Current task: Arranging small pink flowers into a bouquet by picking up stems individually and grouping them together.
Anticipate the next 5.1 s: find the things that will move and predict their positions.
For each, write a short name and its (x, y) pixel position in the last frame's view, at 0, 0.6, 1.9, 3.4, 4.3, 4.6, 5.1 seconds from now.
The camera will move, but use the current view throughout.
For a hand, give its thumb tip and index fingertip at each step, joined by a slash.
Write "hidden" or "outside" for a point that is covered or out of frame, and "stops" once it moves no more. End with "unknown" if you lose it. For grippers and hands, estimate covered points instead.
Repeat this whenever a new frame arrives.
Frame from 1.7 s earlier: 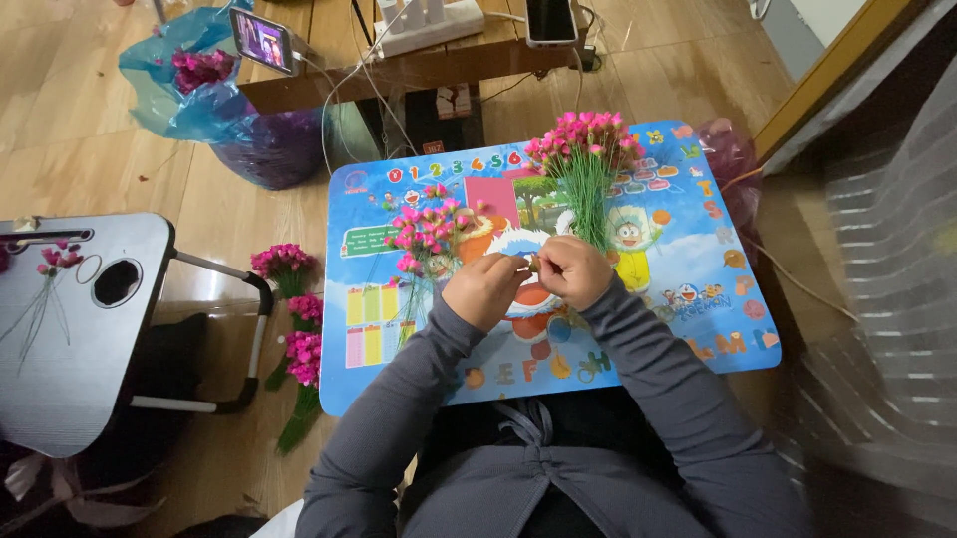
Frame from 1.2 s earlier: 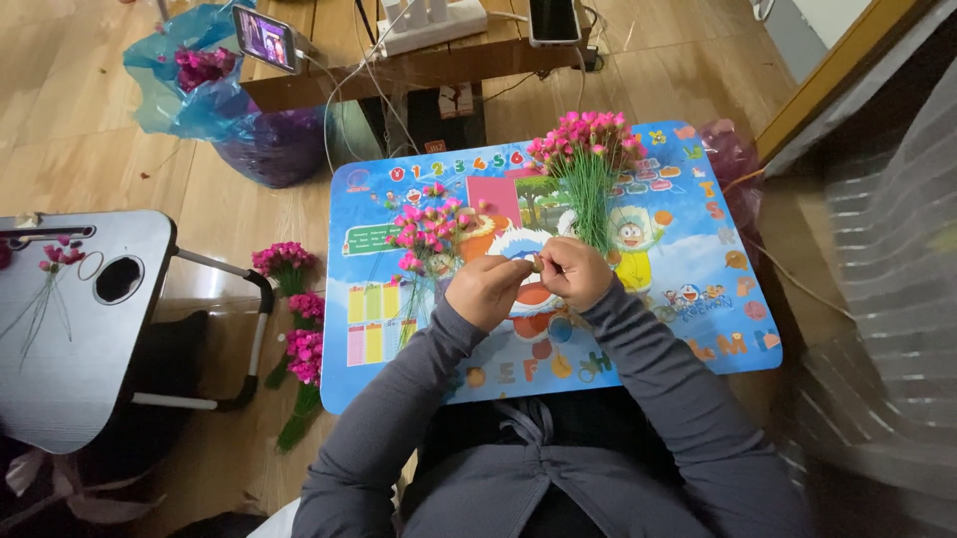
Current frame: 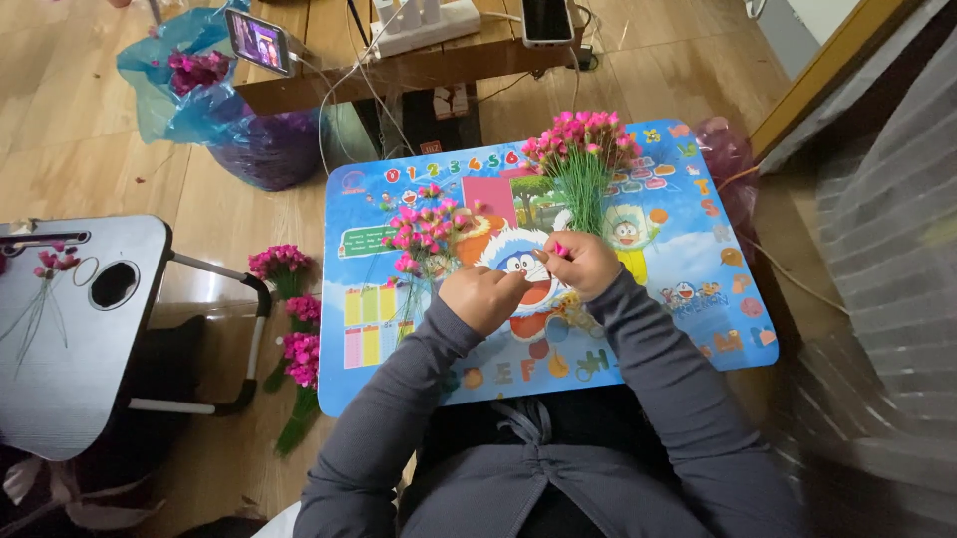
single pink flower stem: (556, 254) (591, 234) hidden hidden hidden hidden hidden
left hand: (518, 287)/(517, 288) (509, 303)/(508, 307) (527, 295)/(505, 302) (528, 297)/(509, 304) (470, 306)/(454, 321) (520, 249)/(515, 241) (580, 167)/(549, 189)
right hand: (537, 254)/(550, 266) (573, 241)/(579, 242) (587, 183)/(591, 195) (592, 189)/(605, 196) (597, 143)/(602, 152) (605, 138)/(614, 128) (611, 189)/(606, 191)

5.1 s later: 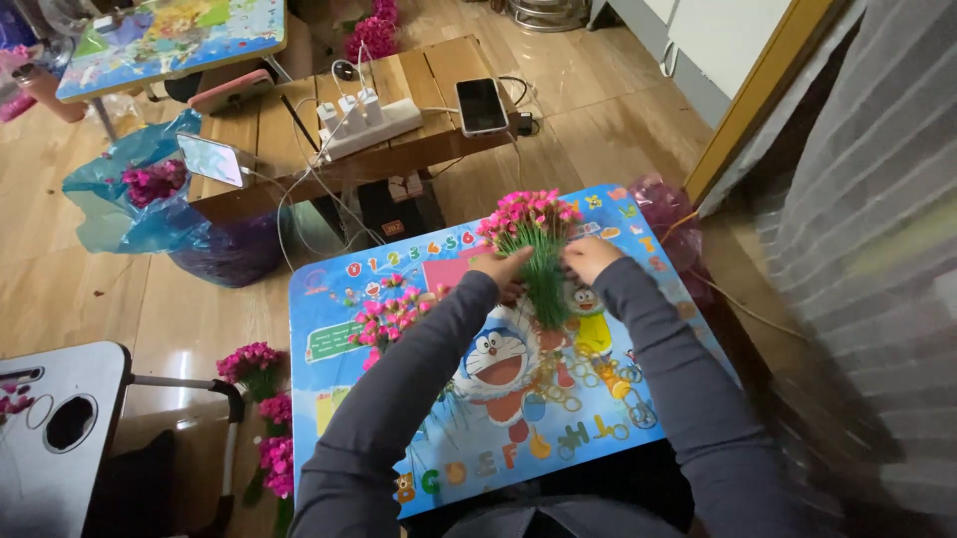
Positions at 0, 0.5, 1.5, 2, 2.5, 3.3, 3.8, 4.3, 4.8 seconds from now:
bunch of pink flowers with green stems: (537, 244) (521, 236) (485, 197) (487, 206) (545, 250) (520, 262) (445, 220) (488, 218) (518, 222)
left hand: (532, 245)/(508, 263) (552, 269)/(523, 265) (531, 236)/(530, 264) (526, 249)/(524, 253) (558, 288)/(544, 274) (514, 272)/(503, 259) (501, 247)/(494, 237) (518, 265)/(502, 243) (537, 275)/(516, 247)
right hand: (566, 256)/(563, 256) (548, 277)/(533, 257) (536, 317)/(535, 322) (577, 348)/(572, 311) (517, 306)/(534, 254) (494, 302)/(499, 228) (487, 330)/(501, 313) (508, 282)/(520, 264) (512, 268)/(507, 266)

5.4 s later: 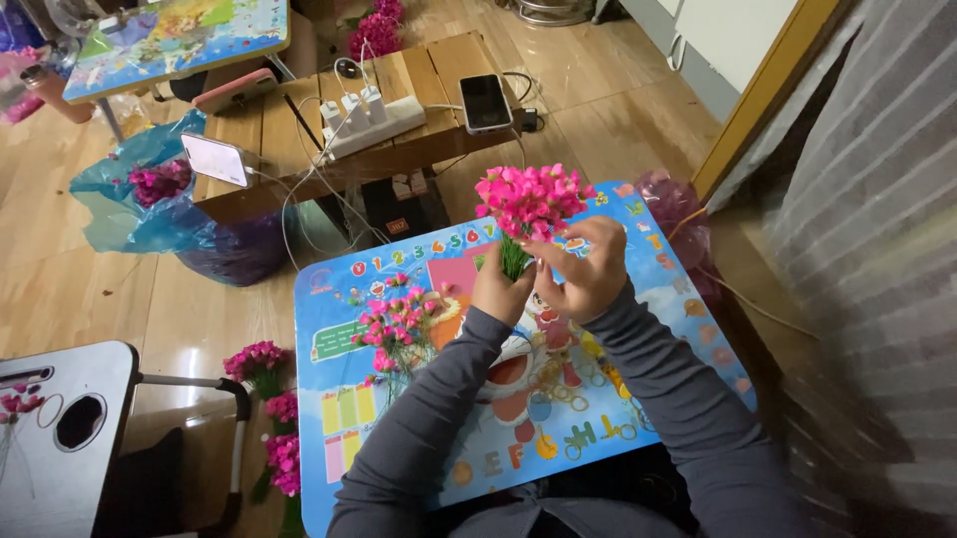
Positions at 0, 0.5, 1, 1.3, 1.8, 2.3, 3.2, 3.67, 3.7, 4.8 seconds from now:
bunch of pink flowers with green stems: (526, 217) (527, 212) (540, 219) (542, 223) (535, 218) (551, 215) (539, 233) (536, 265) (536, 268) (515, 260)
left hand: (538, 264)/(522, 245) (542, 267)/(522, 252) (544, 267)/(524, 254) (542, 263)/(525, 254) (543, 260)/(524, 255) (535, 273)/(512, 239) (499, 243)/(492, 241) (514, 308)/(504, 229) (526, 323)/(517, 232) (587, 330)/(595, 277)
right hand: (542, 256)/(533, 250) (537, 235)/(551, 242) (560, 223)/(576, 221) (593, 246)/(602, 166) (609, 233)/(615, 161) (509, 256)/(510, 240) (509, 280)/(512, 268) (516, 272)/(526, 257) (516, 272)/(526, 257) (582, 328)/(592, 305)

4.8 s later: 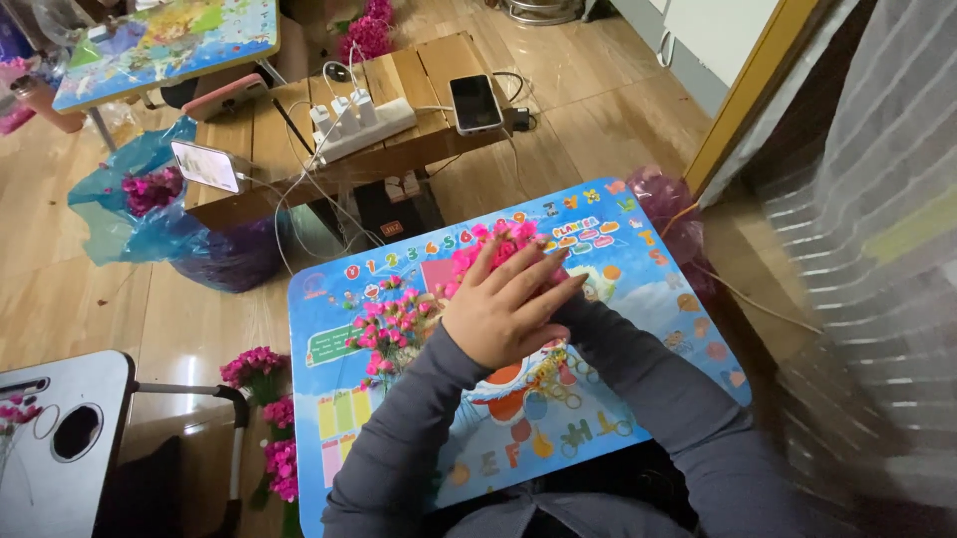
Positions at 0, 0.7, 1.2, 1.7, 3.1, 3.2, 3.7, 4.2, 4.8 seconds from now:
bunch of pink flowers with green stems: (508, 262) (537, 236) (521, 244) (515, 242) (506, 246) (502, 245) stops
left hand: (579, 331)/(585, 278) (519, 259)/(507, 264) (498, 256)/(498, 251) (482, 246)/(483, 249) (477, 244)/(478, 239) (468, 255)/(468, 241) (471, 249)/(469, 253) (472, 256)/(468, 254) (446, 249)/(446, 219)
right hand: (577, 328)/(586, 305) (507, 279)/(517, 253) (483, 274)/(493, 251) (492, 275)/(497, 256) (484, 278)/(490, 271) (482, 285)/(492, 262) (477, 292)/(492, 269) stops

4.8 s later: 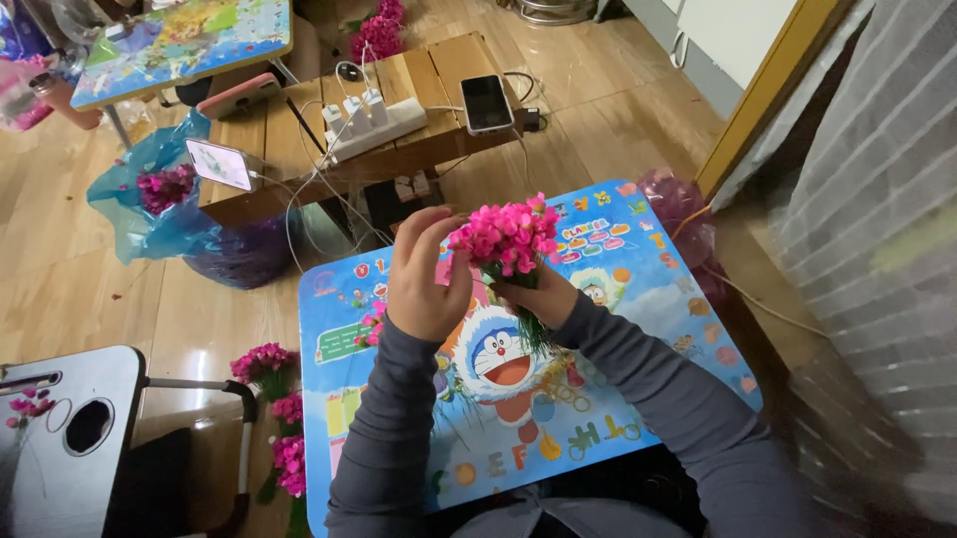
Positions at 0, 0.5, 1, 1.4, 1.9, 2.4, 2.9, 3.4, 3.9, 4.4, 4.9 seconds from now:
bunch of pink flowers with green stems: (508, 250) (531, 251) (541, 250) (541, 248) (540, 256) (541, 260) (539, 267) (540, 266) (541, 266) (530, 305) (528, 276)
left hand: (457, 248)/(458, 218) (528, 297)/(517, 224) (505, 279)/(505, 252) (516, 270)/(512, 260) (503, 278)/(507, 237) (511, 286)/(526, 237) (525, 274)/(515, 241) (513, 268)/(515, 236) (504, 303)/(519, 245) (456, 325)/(478, 232) (569, 367)/(586, 281)
right hand: (492, 291)/(501, 276) (495, 287)/(506, 260) (515, 286)/(524, 291) (526, 297)/(531, 301) (520, 306)/(514, 301) (521, 313)/(517, 307) (513, 314)/(511, 307) (508, 327)/(522, 309) (499, 281)/(510, 276) (530, 242)/(544, 246) (585, 254)/(597, 267)

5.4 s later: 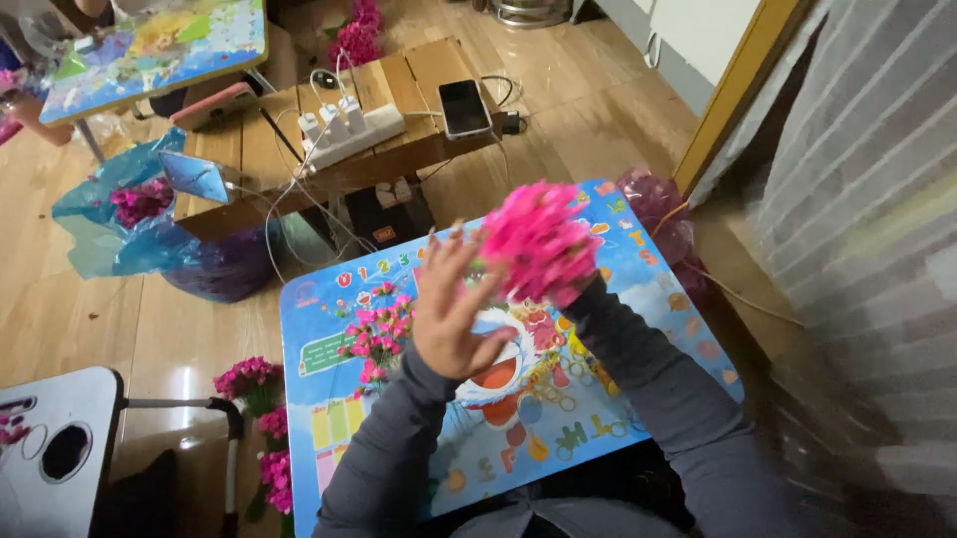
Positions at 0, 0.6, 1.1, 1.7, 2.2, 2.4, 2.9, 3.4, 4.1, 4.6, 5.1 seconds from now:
bunch of pink flowers with green stems: (538, 247) (609, 192) (593, 194) (566, 207) (539, 227) (541, 223) (553, 226) (571, 221) (563, 215) (561, 227) (545, 252)
thin rubber band: hidden hidden hidden hidden (497, 259) (493, 254) (491, 267) (514, 294) hidden hidden hidden
left hand: (520, 330)/(507, 268) (515, 316)/(516, 303) (510, 297)/(507, 291) (518, 288)/(511, 280) (506, 263)/(489, 249) (495, 258)/(476, 242) (487, 267)/(470, 240) (541, 326)/(525, 267) (512, 280)/(502, 276) (482, 273)/(473, 269) (466, 281)/(453, 260)
right hand: (568, 191)/(576, 214) (573, 213)/(572, 205) (552, 211)/(552, 207) (530, 231)/(537, 225) (490, 255)/(522, 236) (499, 249)/(524, 235) (514, 234)/(525, 239) (529, 237)/(536, 253) (514, 236)/(514, 218) (476, 260)/(456, 240) (477, 269)/(461, 252)

